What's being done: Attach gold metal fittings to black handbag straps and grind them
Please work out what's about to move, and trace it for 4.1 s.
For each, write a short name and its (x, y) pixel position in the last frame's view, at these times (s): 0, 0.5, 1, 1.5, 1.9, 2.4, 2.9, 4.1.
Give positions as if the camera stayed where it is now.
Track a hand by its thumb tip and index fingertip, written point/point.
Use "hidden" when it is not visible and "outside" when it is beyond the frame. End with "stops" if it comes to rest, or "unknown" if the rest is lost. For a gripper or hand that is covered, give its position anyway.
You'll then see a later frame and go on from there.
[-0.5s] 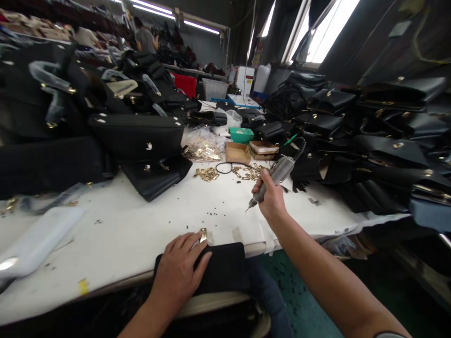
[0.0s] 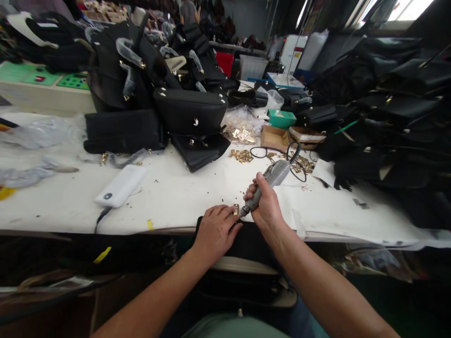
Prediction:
gray corded rotary tool: (268, 183) (269, 183) (269, 184) (273, 180) (266, 180) (245, 180) (243, 182) (238, 188)
black leather handbag: (243, 261) (243, 261) (243, 261) (243, 261) (243, 261) (243, 261) (243, 261) (246, 237)
left hand: (240, 225)/(242, 216) (239, 223)/(242, 216) (239, 223)/(242, 216) (239, 226)/(242, 217) (240, 233)/(243, 220) (240, 232)/(243, 219) (238, 233)/(242, 219) (243, 222)/(235, 222)
right hand: (259, 174)/(256, 182) (259, 174)/(256, 184) (256, 177)/(255, 187) (262, 172)/(260, 182) (252, 175)/(251, 187) (229, 187)/(233, 196) (224, 187)/(228, 193) (270, 222)/(256, 212)

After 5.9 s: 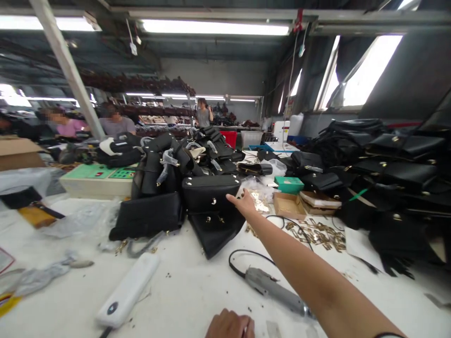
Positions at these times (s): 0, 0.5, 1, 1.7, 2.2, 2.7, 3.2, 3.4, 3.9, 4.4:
black leather handbag: (211, 192) (203, 191) (194, 196) outside outside hidden hidden hidden outside outside
right hand: (228, 196)/(241, 188) (222, 195)/(232, 190) (213, 206)/(220, 198) outside/(371, 319) outside unknown

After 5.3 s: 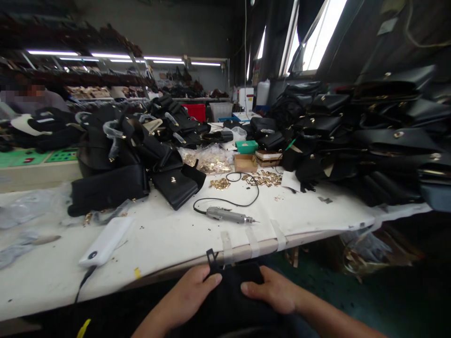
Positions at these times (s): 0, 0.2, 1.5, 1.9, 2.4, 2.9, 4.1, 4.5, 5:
black leather handbag: (233, 302) (237, 286) (237, 258) (234, 268) (231, 291) stops
small gold metal fitting: hidden hidden (228, 187) (221, 196) (225, 229) stops
left hand: (223, 275)/(224, 287) (224, 263)/(224, 264) (221, 252)/(220, 250) (221, 246)/(221, 246) (220, 236)/(223, 240) (219, 236)/(221, 243) (222, 234)/(225, 231) stops
right hand: (246, 294)/(239, 291) (249, 280)/(243, 284) (227, 191)/(229, 186) (221, 201)/(221, 194) (223, 223)/(225, 232) (219, 226)/(222, 235) (225, 231)/(221, 235) stops

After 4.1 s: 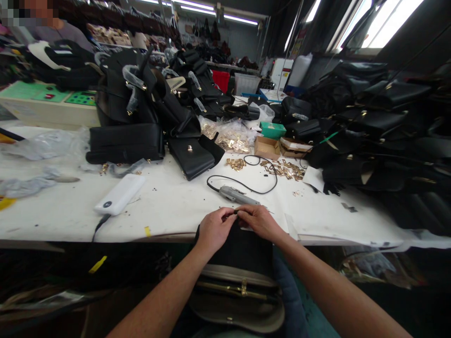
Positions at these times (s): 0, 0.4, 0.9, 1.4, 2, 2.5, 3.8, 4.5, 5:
left hand: (234, 216)/(236, 213) (234, 215)/(236, 213) (234, 215)/(236, 214) (233, 214)/(236, 214) (233, 213)/(235, 214) (233, 213)/(236, 215) (233, 213)/(235, 213) (230, 225)/(233, 225) (230, 228)/(234, 224)

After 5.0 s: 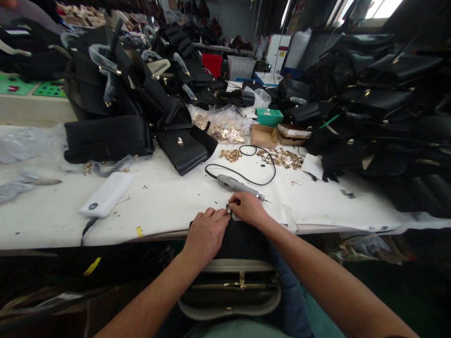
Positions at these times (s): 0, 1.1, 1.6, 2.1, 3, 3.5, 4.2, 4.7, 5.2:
black leather handbag: (231, 266) (231, 266) (230, 266) (230, 266) (231, 265) (232, 264) (232, 265) (232, 267) (235, 245)
right hand: (233, 205)/(230, 206) (231, 211)/(230, 207) (229, 213)/(229, 207) (230, 212)/(229, 207) (232, 213)/(229, 207) (232, 213)/(230, 206) (234, 215)/(230, 208) (232, 213)/(230, 207) (230, 211)/(227, 202)

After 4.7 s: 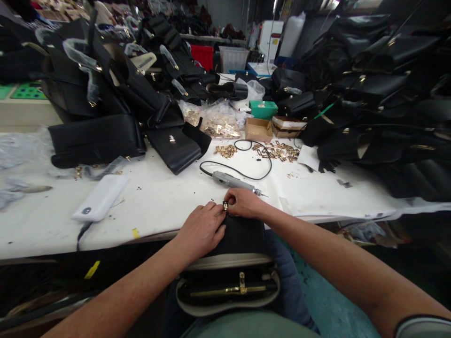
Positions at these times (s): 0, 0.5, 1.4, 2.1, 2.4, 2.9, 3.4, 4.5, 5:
gray corded rotary tool: (235, 182) (235, 182) (235, 182) (235, 182) (235, 182) (235, 182) (235, 182) (228, 178) (270, 156)
black leather handbag: (230, 261) (232, 240) (236, 226) (227, 260) (227, 261) (227, 260) (226, 257) (239, 228) hidden
gold metal plate: hidden hidden (264, 146) (224, 201) (223, 203) (224, 207) (223, 203) (228, 199) (228, 199)
left hand: (224, 225)/(227, 218) (220, 222)/(226, 210) (219, 220)/(226, 210) (224, 225)/(227, 213) (224, 224)/(227, 212) (223, 224)/(227, 212) (224, 224)/(229, 212) (222, 218)/(228, 207) unknown
right hand: (229, 209)/(226, 203) (226, 207)/(223, 198) (264, 154)/(263, 155) (226, 201)/(225, 198) (226, 202)/(225, 200) (225, 204)/(224, 203) (228, 202)/(226, 202) (233, 188)/(235, 178) (277, 160)/(271, 158)

